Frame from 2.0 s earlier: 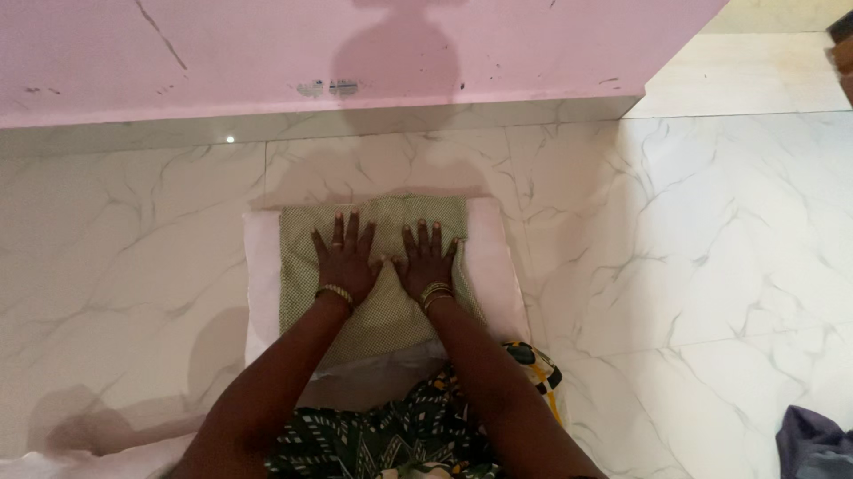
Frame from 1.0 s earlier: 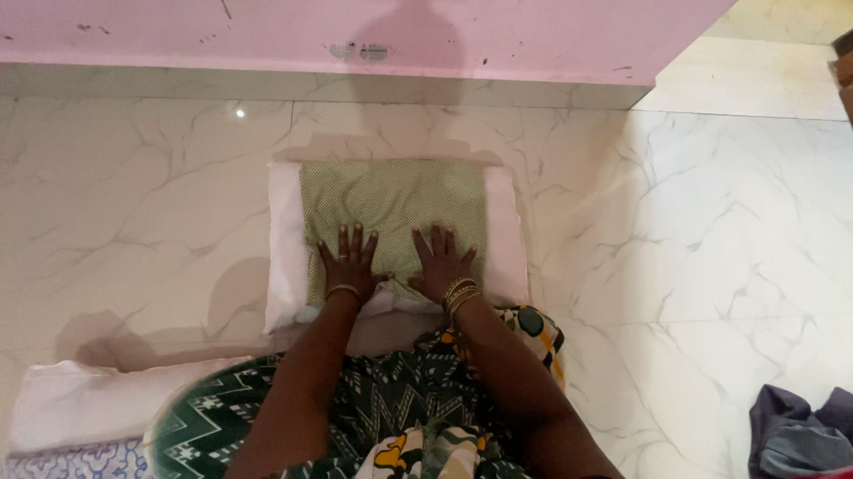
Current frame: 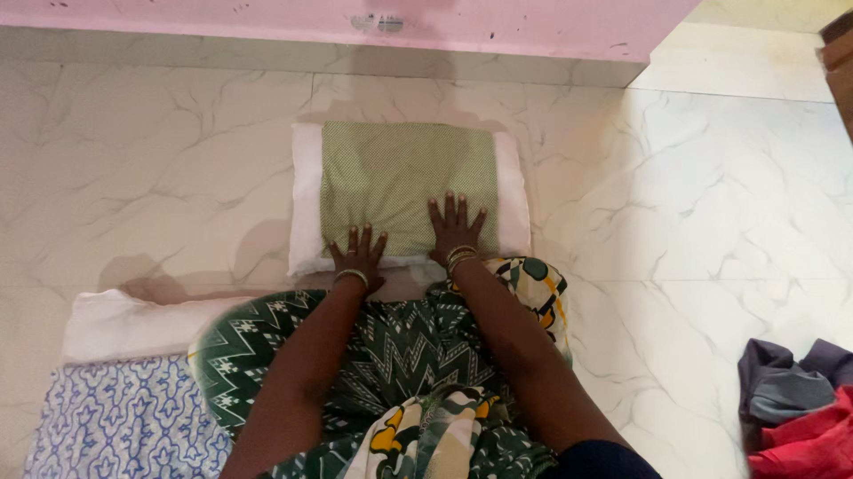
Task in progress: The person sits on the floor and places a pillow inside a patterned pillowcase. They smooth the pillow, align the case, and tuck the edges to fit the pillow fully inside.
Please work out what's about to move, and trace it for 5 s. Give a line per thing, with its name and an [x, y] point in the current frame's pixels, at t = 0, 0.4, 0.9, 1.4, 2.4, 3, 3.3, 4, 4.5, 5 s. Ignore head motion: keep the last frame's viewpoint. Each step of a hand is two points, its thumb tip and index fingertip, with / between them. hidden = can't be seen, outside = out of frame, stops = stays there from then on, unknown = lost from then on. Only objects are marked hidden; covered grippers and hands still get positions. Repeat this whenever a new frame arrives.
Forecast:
white pillow with green checked cover: [409, 196] [417, 185] [490, 163] [613, 274] [643, 363] stops
plain white pillow: [127, 406] [127, 406] [121, 411] [119, 348] [371, 187] [378, 183] [376, 189] [376, 176] [375, 172] [382, 180]
blue and white patterned pillowcase: [127, 420] [127, 420] [118, 421] [109, 359] [362, 181] [367, 174] [366, 176] [364, 162] [362, 166] [366, 180]
left hand: [385, 281]/[385, 232] [328, 240]/[321, 218] [223, 423]/[146, 426] [208, 361]/[174, 329] [362, 232]/[385, 204] [371, 231]/[356, 192] [361, 225]/[352, 212] [354, 206]/[352, 193] [361, 251]/[349, 228] [375, 312]/[374, 307]
right hand: [426, 257]/[430, 200] [407, 258]/[401, 211] [460, 201]/[469, 176] [554, 255]/[564, 243] [560, 334]/[567, 335] [561, 327]/[570, 328] [548, 318]/[555, 322] [553, 332]/[562, 335] [581, 298]/[595, 297] [448, 258]/[454, 248]

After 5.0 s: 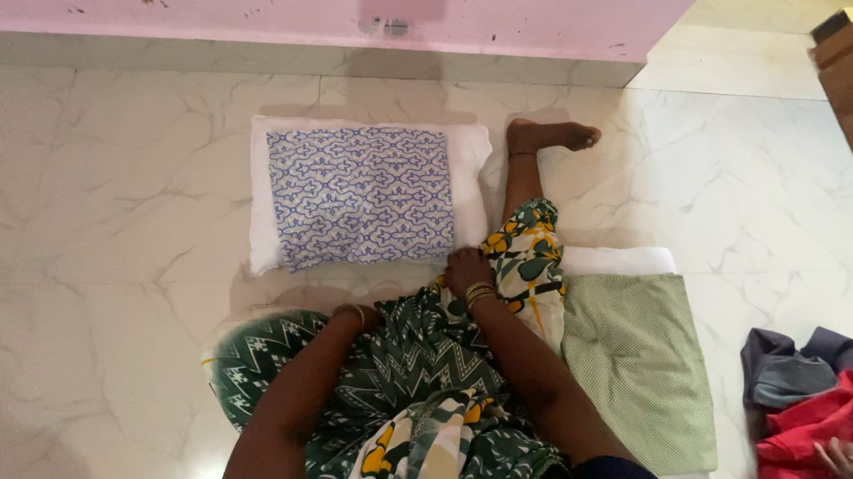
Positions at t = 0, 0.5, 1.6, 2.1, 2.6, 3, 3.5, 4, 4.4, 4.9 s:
plain white pillow: [369, 194] [369, 194] [369, 194] [369, 194] [369, 194] [376, 194] [379, 187] [376, 164] [373, 183] [368, 191]
blue and white patterned pillowcase: [361, 194] [365, 198] [368, 218] [86, 270] [172, 308] stops
left hand: [376, 326]/[375, 321] [295, 261]/[278, 252] [288, 239]/[291, 240] outside/[13, 249] [259, 244]/[255, 237] [274, 229]/[261, 228] [274, 202]/[266, 207] [257, 203]/[245, 185] [249, 216]/[240, 208] [258, 231]/[248, 230]
right hand: [447, 269]/[453, 258] [477, 251]/[491, 238] [448, 251]/[450, 231] [461, 249]/[458, 230] [472, 243]/[472, 224] [494, 197]/[504, 192] [497, 185]/[495, 184] [507, 190]/[506, 185] [505, 189]/[500, 188] [498, 208]/[495, 204]

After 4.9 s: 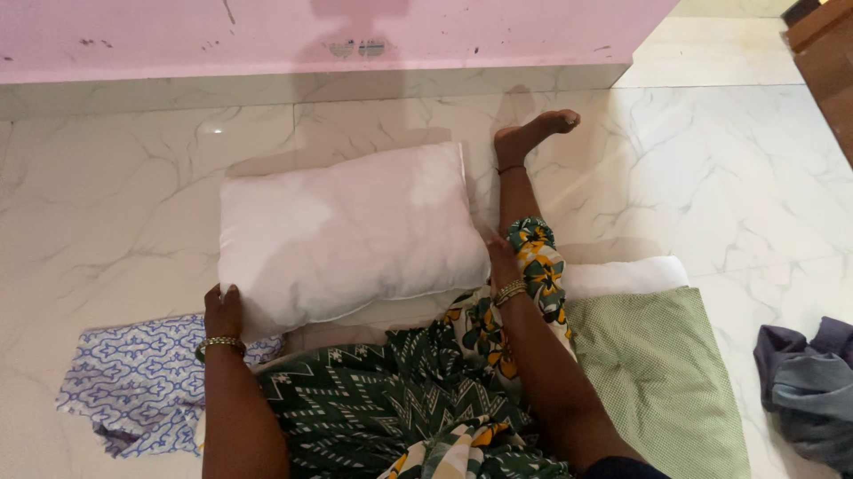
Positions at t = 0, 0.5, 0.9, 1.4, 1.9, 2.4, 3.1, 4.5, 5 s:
plain white pillow: [349, 237] [346, 233] [356, 232] [357, 235] [361, 236] [367, 242] [359, 221] [362, 230] [357, 241]
left hand: [233, 284]/[221, 283] [247, 279]/[240, 274] [248, 280]/[234, 275] [249, 279]/[236, 275] [248, 275]/[235, 278] [260, 280]/[250, 280] [249, 270]/[232, 248] [315, 261]/[287, 234] [374, 203]/[348, 169]
right hand: [487, 234]/[483, 229] [459, 256]/[472, 240] [473, 249]/[483, 240] [477, 244]/[485, 237] [479, 241]/[475, 234] [465, 251]/[466, 255] [503, 213]/[506, 200] [421, 235]/[437, 206] [423, 253]/[434, 221]

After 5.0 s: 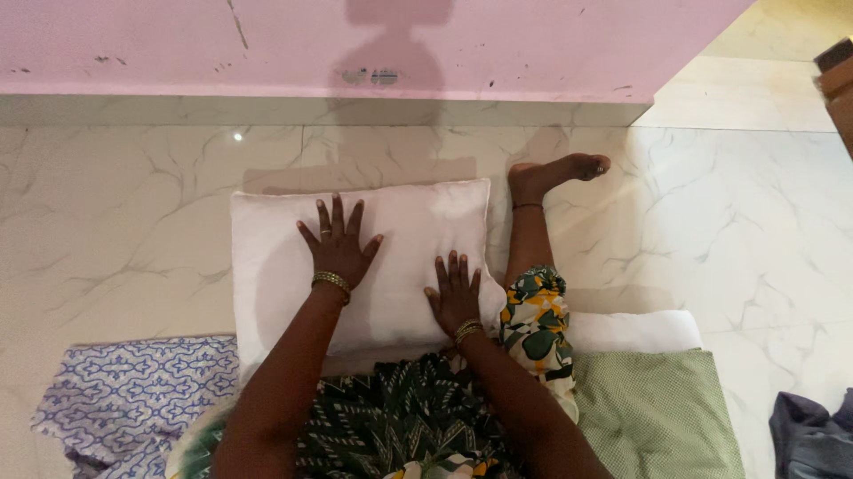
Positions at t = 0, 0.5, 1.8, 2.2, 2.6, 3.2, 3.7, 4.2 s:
left hand: [380, 239]/[356, 203] [387, 262]/[366, 229] [317, 257]/[280, 237] [317, 254]/[280, 233] [335, 277]/[290, 241] [360, 320]/[326, 281] [358, 316]/[328, 278] [325, 333]/[306, 286]
right hand: [428, 289]/[440, 258] [430, 244]/[441, 220] [408, 217]/[430, 193] [376, 327]/[384, 262] [376, 322]/[386, 260] [378, 318]/[385, 263] [395, 351]/[405, 293] [402, 345]/[400, 297]

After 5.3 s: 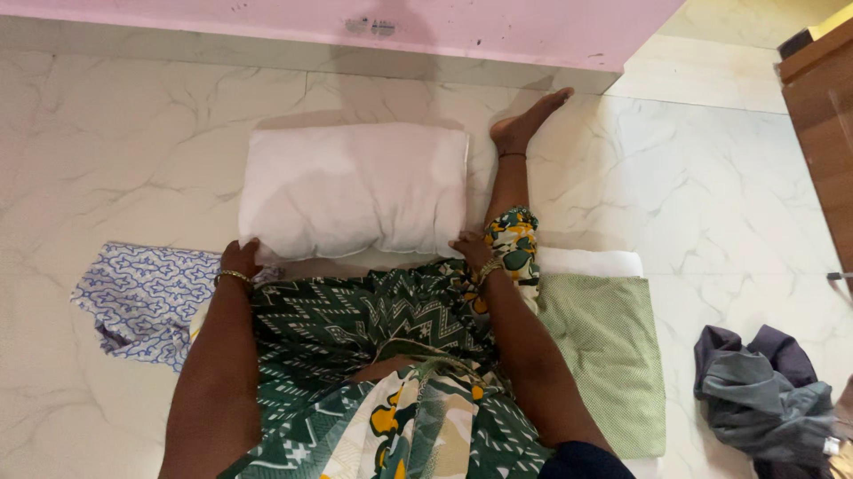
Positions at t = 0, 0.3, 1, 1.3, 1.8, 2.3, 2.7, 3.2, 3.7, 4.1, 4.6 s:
plain white pillow: [356, 190] [359, 202] [351, 186] [355, 170] [361, 159] stops
left hand: [258, 236]/[255, 240] [231, 232]/[233, 233] [242, 183]/[236, 179] [316, 250]/[290, 215] [326, 266]/[297, 215] [312, 242]/[300, 200] [349, 239]/[367, 209] [343, 229]/[368, 205] [351, 238]/[368, 216] [327, 193]/[308, 162] [329, 188]/[308, 164]
right hand: [447, 236]/[453, 237] [488, 214]/[484, 219] [469, 173]/[469, 162] [425, 242]/[438, 203] [434, 258]/[439, 212] [431, 255]/[444, 213] [382, 255]/[372, 214] [375, 248]/[373, 209] [385, 248]/[374, 220] [397, 269]/[379, 242] [379, 265]/[373, 235]

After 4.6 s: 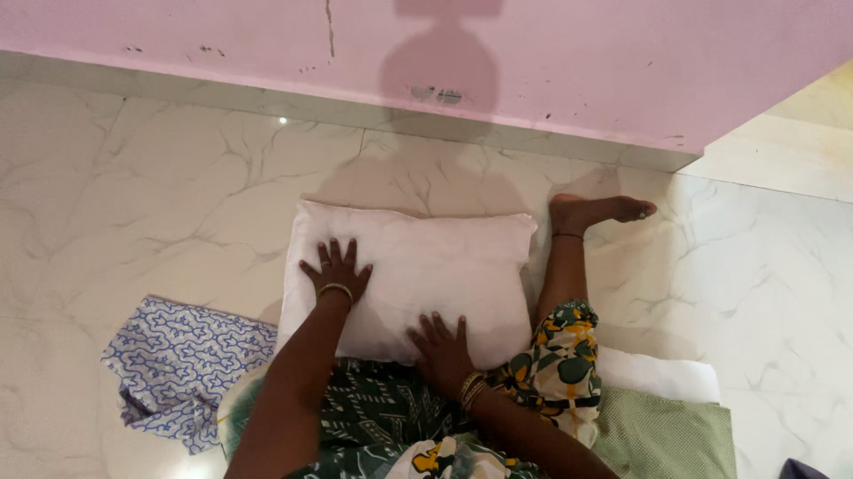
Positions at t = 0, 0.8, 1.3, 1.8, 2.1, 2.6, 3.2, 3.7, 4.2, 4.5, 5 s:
blue and white patterned pillowcase: [184, 367] [184, 367] [184, 367] [184, 367] [184, 367] [184, 367] [184, 367] [184, 367] [182, 358] [202, 331] [331, 305]
left hand: [371, 266]/[352, 239] [355, 224]/[331, 201] [351, 219]/[332, 202] [380, 301]/[350, 262] [382, 301]/[352, 265] [379, 296]/[353, 259] [394, 321]/[371, 276] [307, 316]/[269, 290] [281, 316]/[265, 322] [229, 301]/[236, 296] [360, 313]/[357, 314]
right hand: [416, 358]/[413, 324] [414, 301]/[430, 246] [412, 292]/[431, 241] [412, 290]/[432, 239] [415, 291]/[433, 241] [439, 356]/[462, 302] [438, 328]/[461, 277] [443, 319]/[465, 277] [454, 324]/[469, 288] [456, 324]/[470, 288] [422, 336]/[423, 303]

